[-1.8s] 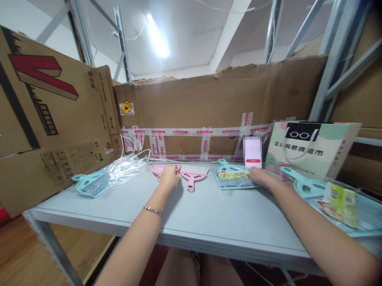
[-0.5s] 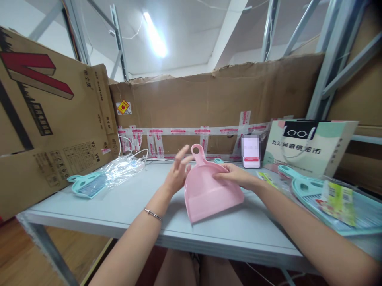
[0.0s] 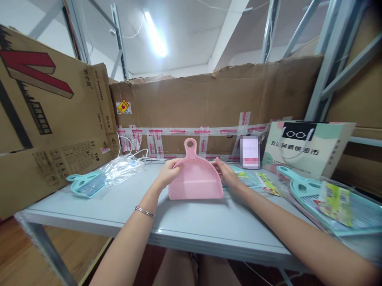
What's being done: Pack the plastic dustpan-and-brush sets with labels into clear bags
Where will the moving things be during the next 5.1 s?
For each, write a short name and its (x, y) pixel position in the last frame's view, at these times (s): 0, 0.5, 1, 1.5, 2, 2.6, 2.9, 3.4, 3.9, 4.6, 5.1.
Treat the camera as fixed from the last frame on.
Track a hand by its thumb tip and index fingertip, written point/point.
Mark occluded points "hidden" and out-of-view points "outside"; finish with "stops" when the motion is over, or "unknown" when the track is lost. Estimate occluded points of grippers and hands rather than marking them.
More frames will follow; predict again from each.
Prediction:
pink dustpan: (195, 178) (189, 164) (172, 153) (191, 168) (200, 181) (201, 180) (201, 173) (200, 173) (199, 173) (200, 173) (191, 169)
pink brush with white bristles: (190, 175) (190, 175) (189, 183) (192, 180) (199, 181) (201, 179) (200, 172) (200, 173) (199, 173) (200, 174) (191, 167)
left hand: (185, 165)/(188, 162) (174, 155)/(174, 152) (159, 151)/(159, 148) (183, 162)/(186, 154) (195, 165)/(199, 164) (195, 162)/(200, 161) (197, 154)/(201, 158) (197, 154)/(201, 156) (195, 154)/(199, 161) (196, 156)/(199, 155) (187, 155)/(187, 156)
right hand: (210, 166)/(204, 167) (199, 183)/(194, 184) (198, 189)/(191, 189) (204, 177)/(197, 174) (205, 166)/(204, 165) (199, 159)/(198, 166) (199, 152)/(200, 162) (200, 154)/(199, 163) (202, 155)/(199, 164) (201, 155)/(198, 161) (199, 164)/(200, 160)

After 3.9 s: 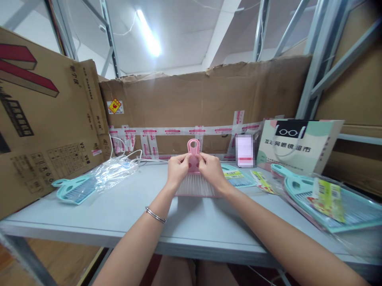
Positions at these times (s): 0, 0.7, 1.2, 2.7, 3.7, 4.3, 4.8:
pink dustpan: (195, 174) (196, 174) (187, 170) (181, 177) (186, 174) (189, 172) (189, 171)
pink brush with white bristles: (195, 174) (196, 175) (187, 168) (196, 174) (188, 175) stops
left hand: (191, 155)/(195, 162) (192, 157)/(195, 156) (182, 156)/(182, 157) (172, 147)/(174, 148) (192, 159)/(193, 154) (189, 158)/(193, 155) (189, 158)/(192, 155)
right hand: (197, 155)/(195, 164) (197, 156)/(194, 162) (194, 164)/(195, 160) (191, 169)/(197, 167) (188, 164)/(196, 163) (193, 160)/(186, 156) (192, 159)/(187, 154)

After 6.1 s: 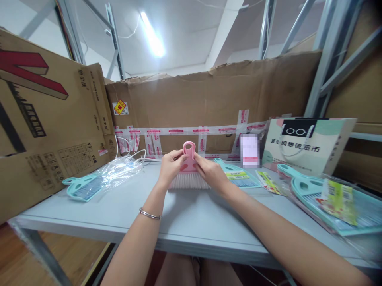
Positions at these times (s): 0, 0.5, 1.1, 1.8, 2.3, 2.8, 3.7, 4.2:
pink dustpan: (189, 169) (189, 170) (192, 169) (193, 172) (195, 173) (194, 174) (190, 177) (190, 187)
pink brush with white bristles: (189, 171) (188, 170) (191, 168) (193, 172) (195, 173) (194, 174) (191, 173) (194, 185)
left hand: (187, 156)/(190, 152) (188, 156)/(190, 153) (189, 157)/(186, 160) (188, 157)/(188, 162) (192, 156)/(192, 161) (192, 158)/(192, 161) (187, 158)/(187, 162) (194, 162)/(200, 155)
right hand: (196, 164)/(190, 153) (197, 163)/(188, 157) (193, 157)/(187, 155) (194, 155)/(190, 157) (198, 156)/(193, 157) (196, 157)/(191, 154) (210, 168)/(209, 167) (193, 172)/(196, 161)

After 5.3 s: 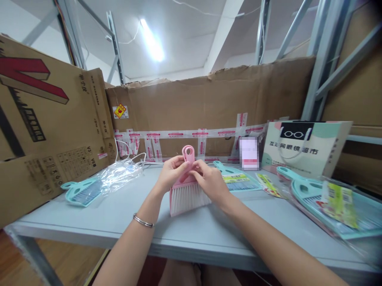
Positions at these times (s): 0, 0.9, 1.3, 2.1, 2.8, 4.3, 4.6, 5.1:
pink dustpan: (187, 188) (187, 181) (186, 179) (189, 177) (192, 177) (191, 174) stops
pink brush with white bristles: (189, 185) (187, 179) (185, 181) (189, 179) (191, 179) (190, 175) stops
right hand: (191, 171)/(190, 170) (190, 160)/(190, 157) (191, 162)/(185, 164) (190, 160)/(185, 158) (189, 159)/(183, 155) (191, 157)/(186, 153) (191, 160)/(188, 151) (195, 166)/(187, 153)

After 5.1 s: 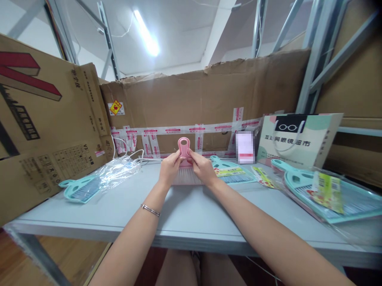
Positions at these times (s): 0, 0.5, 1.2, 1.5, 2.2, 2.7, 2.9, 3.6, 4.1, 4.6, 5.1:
pink dustpan: (186, 168) (187, 168) (189, 167) (189, 167) (187, 167) (187, 167) (187, 167) (183, 166) (181, 179) (183, 185) (186, 192)
pink brush with white bristles: (186, 168) (187, 168) (189, 167) (189, 168) (186, 168) (186, 168) (186, 168) (183, 166) (180, 176) (185, 182) (192, 190)
left hand: (184, 157)/(186, 154) (182, 156)/(186, 151) (184, 157)/(188, 152) (184, 154)/(188, 149) (187, 154)/(185, 150) (186, 153)/(185, 150) (186, 153)/(186, 150) (178, 151)/(178, 148) (175, 156)/(172, 158) unknown
right hand: (192, 160)/(184, 149) (189, 156)/(185, 149) (189, 153)/(186, 148) (190, 153)/(187, 148) (191, 155)/(186, 149) (191, 155)/(187, 150) (191, 154)/(186, 150) (197, 150)/(195, 143) (260, 188)/(262, 179) (240, 179)/(235, 179) (191, 173)/(197, 165)

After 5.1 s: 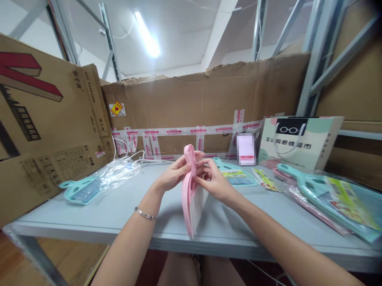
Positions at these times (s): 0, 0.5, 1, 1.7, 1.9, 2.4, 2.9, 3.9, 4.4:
pink dustpan: (188, 195) (179, 177) (175, 178) (188, 190) (197, 193) stops
pink brush with white bristles: (195, 193) (219, 169) (216, 173) (191, 187) stops
left hand: (193, 164)/(197, 157) (170, 150)/(171, 146) (170, 150)/(168, 149) (190, 163)/(187, 159) (194, 170)/(189, 161) (192, 171)/(193, 168) (192, 172)/(188, 173) stops
right hand: (193, 176)/(198, 167) (222, 152)/(221, 147) (218, 153)/(218, 154) (189, 158)/(193, 154) (187, 161)/(192, 162) (190, 170)/(190, 170) (189, 174)/(190, 174) (190, 175)/(191, 176) (189, 172)/(189, 173)

